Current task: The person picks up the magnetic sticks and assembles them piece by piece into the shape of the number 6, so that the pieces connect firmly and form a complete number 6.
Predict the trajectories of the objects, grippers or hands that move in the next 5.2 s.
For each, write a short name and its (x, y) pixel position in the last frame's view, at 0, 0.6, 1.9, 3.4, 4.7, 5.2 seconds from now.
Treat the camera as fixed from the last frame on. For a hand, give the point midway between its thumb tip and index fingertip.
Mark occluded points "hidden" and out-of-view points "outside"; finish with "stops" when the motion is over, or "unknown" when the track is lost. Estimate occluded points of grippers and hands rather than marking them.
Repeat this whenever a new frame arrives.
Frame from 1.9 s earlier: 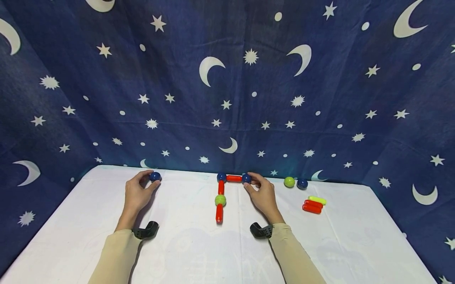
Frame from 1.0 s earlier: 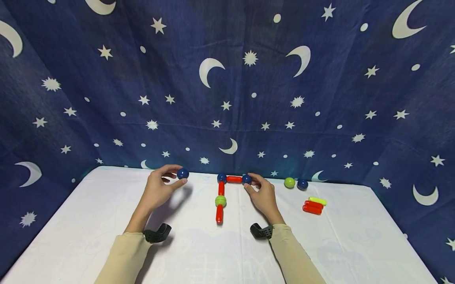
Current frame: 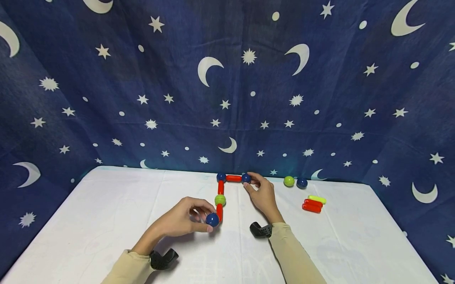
blue magnetic ball: (212, 220) (216, 226) (218, 230) stops
left hand: (216, 225) (219, 231) (220, 217) (223, 200) stops
right hand: (248, 179) (248, 179) (248, 179) (248, 179) (306, 201) (308, 208)

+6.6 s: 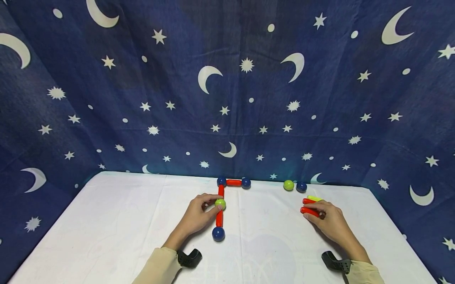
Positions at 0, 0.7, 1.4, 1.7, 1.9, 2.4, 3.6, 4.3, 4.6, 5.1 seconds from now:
red magnetic stick: (310, 211) (301, 211) (289, 212) (281, 205) (272, 201) (248, 199) (234, 203) stops
right hand: (308, 212) (297, 212) (286, 213) (277, 207) (267, 202) (243, 202) (238, 206) (277, 204) (299, 203) (313, 203)

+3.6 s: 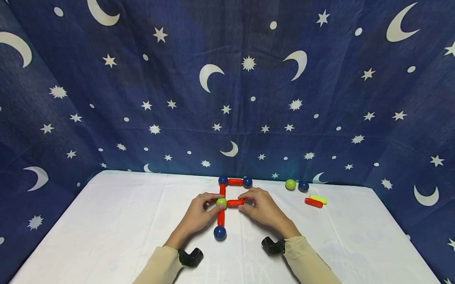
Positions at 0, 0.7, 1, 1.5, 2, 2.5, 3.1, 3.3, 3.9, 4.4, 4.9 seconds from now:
red magnetic stick: (314, 203) (314, 203) (314, 203) (314, 202) (314, 202) (311, 200) (311, 200) (311, 200) (308, 197) (298, 197) (287, 198)
right hand: (240, 205) (279, 204) (301, 203) (315, 203) (317, 204) (314, 204) (315, 202) (316, 202) (314, 200) (302, 199) (291, 201)

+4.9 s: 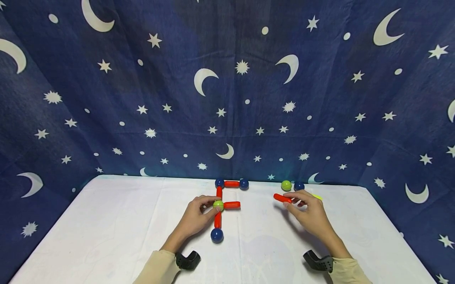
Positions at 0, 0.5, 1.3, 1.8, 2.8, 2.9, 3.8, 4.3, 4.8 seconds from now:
red magnetic stick: (282, 199) (268, 207) (244, 215) (236, 227) (232, 235) stops
right hand: (287, 201) (272, 209) (246, 218) (238, 227) (234, 236) (234, 237) (251, 214) (266, 187) (286, 181)

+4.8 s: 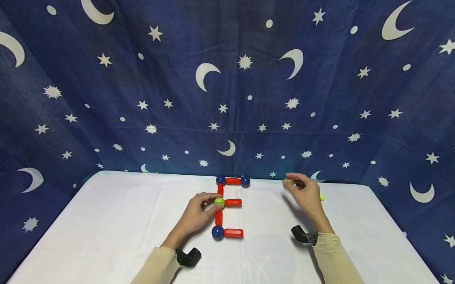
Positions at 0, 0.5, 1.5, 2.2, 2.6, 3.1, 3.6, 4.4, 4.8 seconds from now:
blue magnetic ball: (302, 185) (302, 185) (301, 184) (294, 181) (282, 182) (264, 189) (254, 197) (248, 201) (248, 201)
right hand: (288, 179) (304, 179) (302, 183) (295, 179) (282, 181) (264, 190) (252, 198) (246, 202) (245, 203)

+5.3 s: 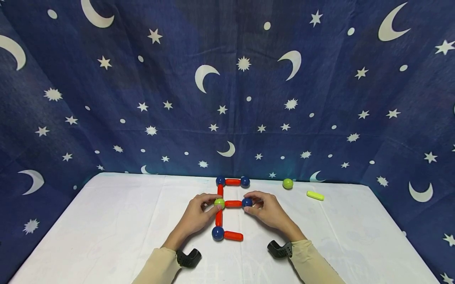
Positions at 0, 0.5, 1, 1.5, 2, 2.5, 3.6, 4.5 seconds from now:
yellow-green magnetic stick: (315, 196) (315, 196) (315, 196) (315, 196) (315, 196) (315, 196) (316, 194) (302, 188)
right hand: (246, 205) (247, 204) (268, 192) (292, 188) (301, 188) (308, 189) (315, 194) (301, 187)

